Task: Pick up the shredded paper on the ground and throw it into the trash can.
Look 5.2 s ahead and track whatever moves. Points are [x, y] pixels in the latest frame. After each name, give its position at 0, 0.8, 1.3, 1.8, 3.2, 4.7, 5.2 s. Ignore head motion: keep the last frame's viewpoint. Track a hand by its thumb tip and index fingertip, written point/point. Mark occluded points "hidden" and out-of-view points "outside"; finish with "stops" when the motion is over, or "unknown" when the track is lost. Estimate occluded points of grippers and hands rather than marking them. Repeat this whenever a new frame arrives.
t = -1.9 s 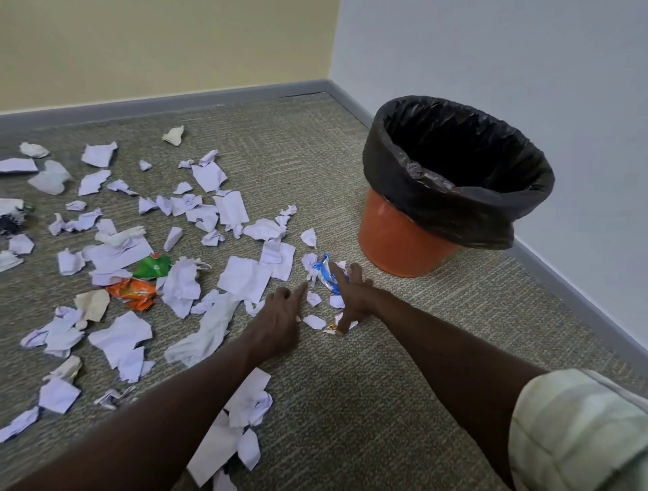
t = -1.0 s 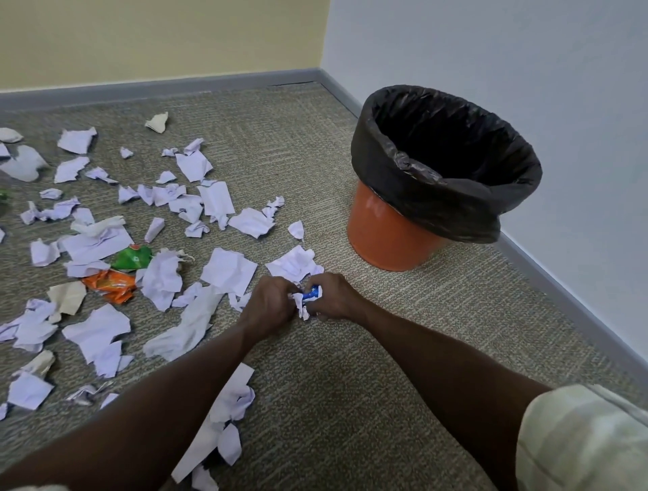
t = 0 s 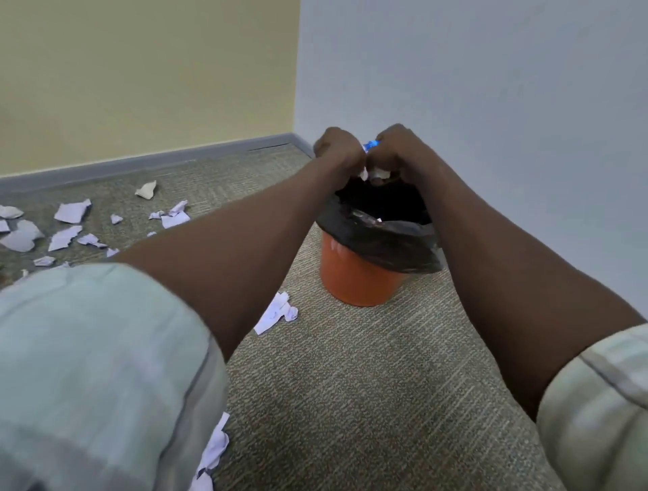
crumpled white tissue and paper scraps: [162, 371] [162, 371] [162, 371] [126, 383] [138, 266] hidden hidden
torn white paper piece: [274, 312] [274, 312] [274, 312] [261, 315] [179, 242] hidden hidden
paper scraps with orange wrapper: [82, 339] [82, 339] [82, 339] [143, 313] [202, 331] stops
left hand: [358, 147]/[353, 144] [236, 244]/[241, 241] [194, 342]/[153, 328] [157, 369]/[149, 349] [156, 229]/[163, 238] [297, 151]/[308, 158] [194, 273]/[196, 287]
right hand: [365, 166]/[373, 167] [284, 164]/[285, 177] [249, 312]/[264, 280] [246, 329]/[246, 313] [148, 217]/[154, 243] [356, 146]/[359, 143] [278, 182]/[278, 185]

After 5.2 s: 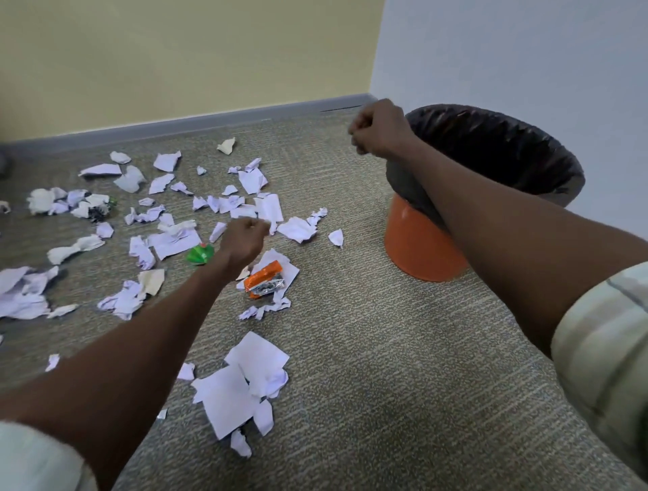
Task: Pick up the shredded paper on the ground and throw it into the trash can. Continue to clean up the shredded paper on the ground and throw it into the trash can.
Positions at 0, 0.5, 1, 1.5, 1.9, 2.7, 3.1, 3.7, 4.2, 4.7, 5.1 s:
paper scraps with orange wrapper: [265, 279] [265, 279] [255, 292] [253, 292] [256, 277] [342, 114] [483, 78] hidden hidden hidden hidden
left hand: [269, 223]/[270, 237] [279, 319]/[244, 252] [261, 311]/[232, 254] [247, 298]/[249, 297] [252, 285]/[255, 289] [350, 129]/[351, 116] [463, 83]/[476, 82] [290, 202]/[299, 199] [252, 356]/[223, 302] [245, 425]/[210, 351] [238, 398]/[221, 369]
right hand: [359, 138]/[358, 142] [294, 267]/[274, 213] [277, 324]/[242, 262] [271, 312]/[252, 277] [258, 289]/[252, 274] [326, 143]/[325, 133] [467, 84]/[474, 89] [395, 109]/[393, 105] [264, 368]/[235, 292] [268, 429]/[224, 345] [256, 411]/[224, 368]

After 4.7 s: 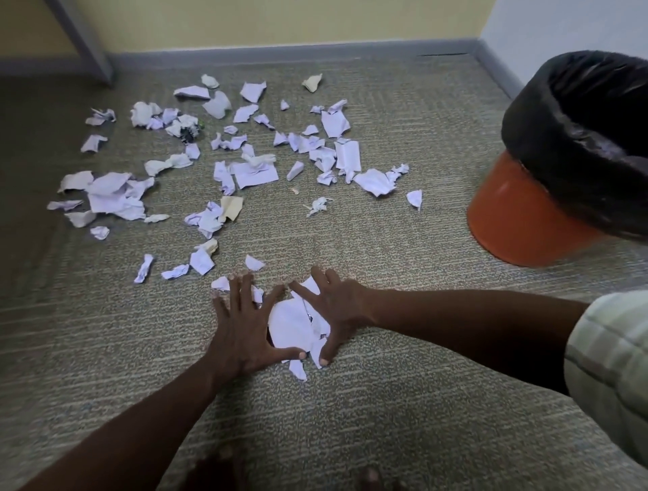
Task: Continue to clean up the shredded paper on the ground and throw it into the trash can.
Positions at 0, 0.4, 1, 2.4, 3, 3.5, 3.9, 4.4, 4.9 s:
bunch of large white paper pieces: [298, 323] [301, 321] [300, 262] [539, 36] [606, 130] hidden hidden hidden hidden
bunch of small white scraps: hidden [345, 345] [345, 345] [345, 345] [345, 345] [345, 345] [345, 345] [336, 338] [299, 360]
left hand: [306, 353]/[280, 281] [301, 329]/[288, 299] [304, 278]/[292, 252] outside/[514, 7] [585, 56]/[564, 73] [517, 91]/[506, 102] [382, 188]/[378, 199] [284, 293]/[284, 293] [231, 270]/[189, 247]
right hand: [325, 362]/[293, 278] [316, 344]/[292, 299] [304, 284]/[299, 274] [514, 54]/[527, 37] [621, 85]/outside [624, 33]/[636, 16] [394, 180]/[393, 179] [347, 347]/[328, 335] [308, 357]/[296, 358]

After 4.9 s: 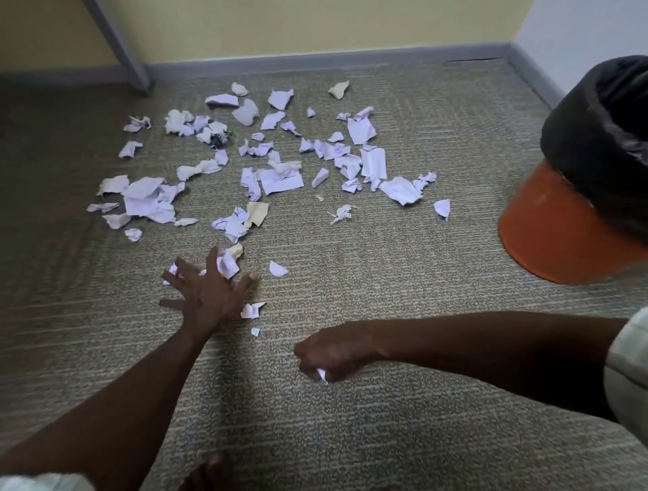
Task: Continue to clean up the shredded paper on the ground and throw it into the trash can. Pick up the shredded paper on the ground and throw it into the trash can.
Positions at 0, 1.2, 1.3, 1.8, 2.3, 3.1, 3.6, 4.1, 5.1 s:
bunch of cream and white scraps: [229, 261] [222, 266] [213, 263] [199, 255] [216, 247] [260, 166] outside outside hidden
bunch of small white scraps: [321, 371] [249, 310] [257, 318] [269, 316] [276, 280] [302, 193] outside outside hidden
left hand: [256, 276]/[216, 252] [225, 268]/[218, 272] [212, 263]/[209, 272] [199, 252]/[199, 263] [213, 241]/[215, 255] [264, 165]/[274, 182] [597, 4]/[595, 38] outside outside/[342, 0]
right hand: [330, 368]/[318, 368] [237, 323]/[253, 319] [243, 312]/[257, 313] [262, 334]/[263, 317] [275, 279]/[276, 270] [296, 196]/[305, 206] [631, 4]/[618, 65] outside [392, 14]/[396, 29]

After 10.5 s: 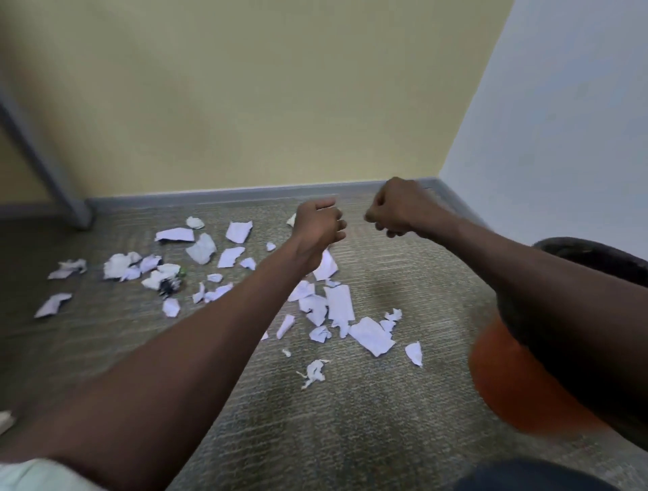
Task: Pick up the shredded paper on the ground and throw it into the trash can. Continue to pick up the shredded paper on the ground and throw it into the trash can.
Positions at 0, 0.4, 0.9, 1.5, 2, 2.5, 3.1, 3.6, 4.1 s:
bunch of crumpled white scraps: [178, 408] [178, 408] [178, 408] [178, 408] [178, 408] [157, 400] [223, 251] [394, 202] [600, 273]
white paper sheet with scraps: [241, 330] [241, 330] [241, 330] [204, 350] [210, 349] [214, 322] [267, 250] [436, 213] [616, 286]
left hand: [338, 218]/[337, 205] [128, 310]/[131, 300] [48, 407]/[11, 428] [138, 398]/[131, 390] [140, 379]/[135, 403] [162, 396]/[159, 401] [223, 253]/[234, 244] [415, 213]/[420, 216] outside/[619, 230]
right hand: [370, 215]/[377, 225] [228, 268]/[240, 265] [237, 312]/[247, 297] [190, 376]/[186, 344] [207, 348]/[210, 334] [211, 321]/[216, 307] [270, 258]/[278, 248] [440, 223]/[440, 222] [639, 293]/[616, 274]

